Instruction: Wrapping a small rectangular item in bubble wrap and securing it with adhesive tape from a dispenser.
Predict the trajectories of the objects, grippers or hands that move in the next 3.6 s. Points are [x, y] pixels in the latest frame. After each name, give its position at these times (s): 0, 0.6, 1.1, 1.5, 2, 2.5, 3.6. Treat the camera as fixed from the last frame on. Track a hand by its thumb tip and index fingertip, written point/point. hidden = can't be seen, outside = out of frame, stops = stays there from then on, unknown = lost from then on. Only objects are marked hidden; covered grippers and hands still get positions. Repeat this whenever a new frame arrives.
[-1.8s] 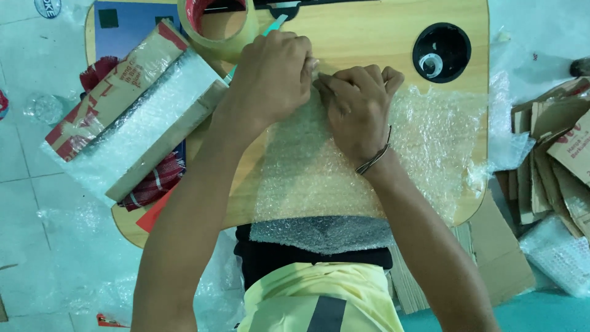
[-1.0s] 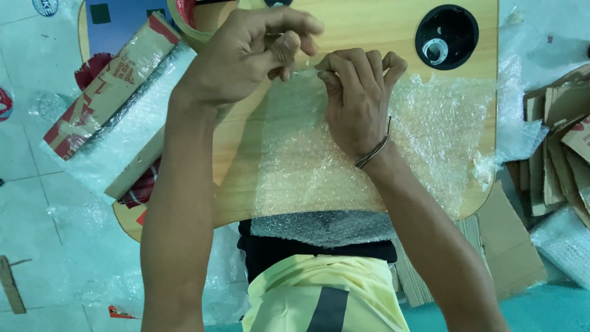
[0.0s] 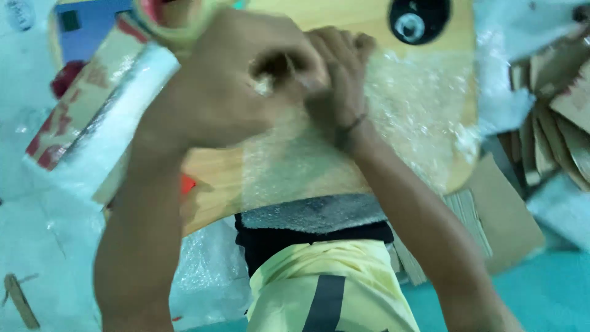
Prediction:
clear bubble wrap sheet: [355, 138] [347, 129] [340, 135] [340, 132] [334, 126] [320, 90] [327, 84]
left hand: [314, 86]/[315, 79] [464, 127]/[469, 129] [496, 113]/[508, 104] [514, 153]/[502, 134] [311, 168]/[323, 136] [285, 120]/[302, 85] [313, 130]/[306, 45]
right hand: [290, 59]/[291, 44] [274, 61]/[284, 52] [272, 61]/[280, 53] [293, 54]/[286, 34] outside [341, 141]/[358, 75] [341, 138]/[357, 71]

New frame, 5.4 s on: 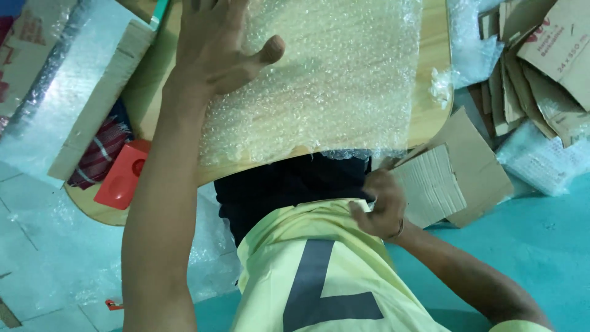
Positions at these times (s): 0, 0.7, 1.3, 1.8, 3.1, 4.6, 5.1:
clear bubble wrap sheet: hidden [309, 35] [307, 32] [307, 26] [325, 30] outside [319, 2]
right hand: [353, 197]/[371, 194] [385, 160]/[380, 165] [390, 150]/[383, 168] [440, 159]/[432, 174] [290, 58]/outside [317, 131]/[334, 62] [243, 120]/[236, 12]

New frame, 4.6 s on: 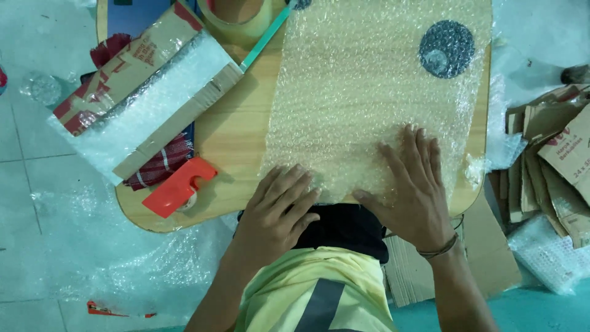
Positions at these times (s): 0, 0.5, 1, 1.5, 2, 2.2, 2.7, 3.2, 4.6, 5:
clear bubble wrap sheet: [378, 83] [372, 92] [372, 92] [372, 92] [372, 92] [372, 92] [372, 92] [376, 96] stops
rectangular white package with cardboard strips: [146, 94] [146, 94] [145, 105] [242, 91] [383, 145] [380, 142] [384, 133] [380, 136] stops
left hand: [317, 214]/[314, 191] [158, 152]/[88, 72] [165, 155]/[95, 70] [238, 140]/[195, 44] [344, 177]/[377, 111] [343, 172]/[375, 107] [340, 166]/[372, 101] [367, 184]/[370, 123] [321, 156]/[320, 155] [293, 181]/[300, 157]
right hand: [357, 195]/[385, 144] [310, 176]/[343, 104] [214, 125]/[119, 30] [287, 124]/[272, 19] [392, 188]/[425, 114] [391, 185]/[425, 111] [377, 193]/[377, 174] [396, 183]/[402, 180] [410, 171]/[367, 152] [411, 169]/[370, 151]

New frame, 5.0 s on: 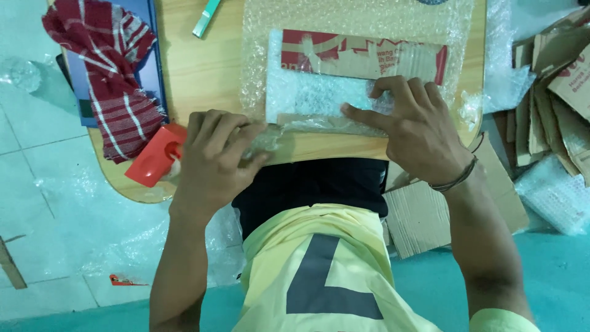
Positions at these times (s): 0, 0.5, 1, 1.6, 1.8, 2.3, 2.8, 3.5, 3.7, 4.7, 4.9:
red tape dispenser: [157, 156] [157, 156] [157, 156] [157, 156] [157, 156] [157, 156] [157, 156] [157, 156] [175, 161] [316, 132] [316, 131]
left hand: [263, 151]/[263, 125] [253, 117]/[257, 105] [311, 139]/[305, 126] [306, 125]/[305, 112] [295, 128]/[302, 108] [284, 111]/[304, 108] [283, 110]/[303, 108] [190, 205]/[158, 180] [190, 199]/[153, 172] [277, 126]/[304, 97] [273, 122]/[302, 96]
right hand: [396, 121]/[347, 106] [394, 124]/[346, 108] [394, 123]/[347, 108] [334, 129]/[338, 100] [318, 129]/[320, 107] [319, 105]/[327, 105] [311, 110]/[324, 111] [318, 113]/[331, 103] [315, 112]/[328, 104] [325, 116]/[332, 105] [336, 109]/[341, 98]

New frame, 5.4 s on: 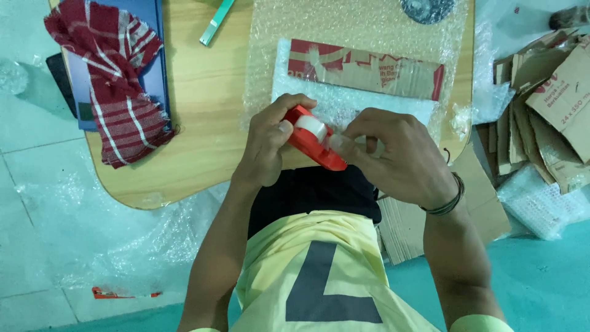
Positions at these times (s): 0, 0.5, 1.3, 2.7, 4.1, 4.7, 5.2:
red tape dispenser: [314, 137] [316, 147] [317, 146] [320, 149] [247, 121] [182, 157] [194, 152]
strip of clear tape: hidden hidden [355, 168] [356, 178] [359, 118] [361, 123] [361, 122]
left hand: [289, 130]/[313, 105] [294, 130]/[312, 115] [313, 137]/[311, 116] [310, 140]/[315, 118] [226, 149]/[220, 96] [195, 170]/[144, 153] [344, 121]/[355, 90]
right hand: [336, 143]/[347, 144] [343, 153]/[342, 157] [369, 166]/[375, 182] [353, 177]/[356, 186] [353, 134]/[363, 123] [344, 135]/[358, 127] [343, 143]/[354, 131]

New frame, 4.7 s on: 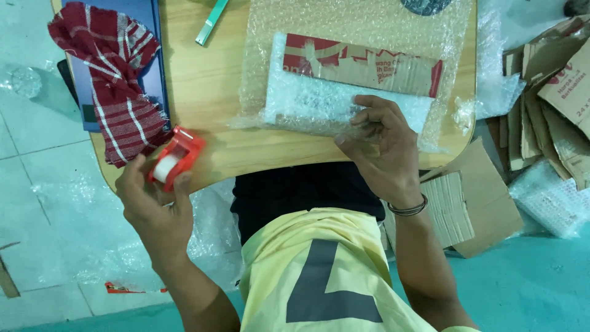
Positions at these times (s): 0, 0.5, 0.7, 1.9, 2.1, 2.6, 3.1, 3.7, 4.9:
red tape dispenser: [175, 160] [181, 156] [181, 156] [181, 156] [181, 156] [181, 156] [181, 156] [181, 156] [189, 158]
strip of clear tape: [355, 120] [356, 119] [357, 113] [318, 111] [322, 106] [322, 105] [320, 91] [325, 88] hidden
left hand: [189, 172]/[139, 156] [337, 118]/[347, 86] [352, 105]/[348, 113] [305, 120]/[304, 112] [310, 114]/[307, 115] [311, 110]/[313, 110] [313, 109]/[308, 79] [327, 107]/[319, 80] [211, 169]/[178, 146]
right hand: [337, 134]/[353, 125] [337, 141]/[348, 129] [339, 141]/[350, 126] [347, 142]/[383, 88] [347, 142]/[383, 87] [346, 143]/[384, 84] [344, 141]/[386, 80] [346, 141]/[386, 83] [365, 174]/[347, 186]

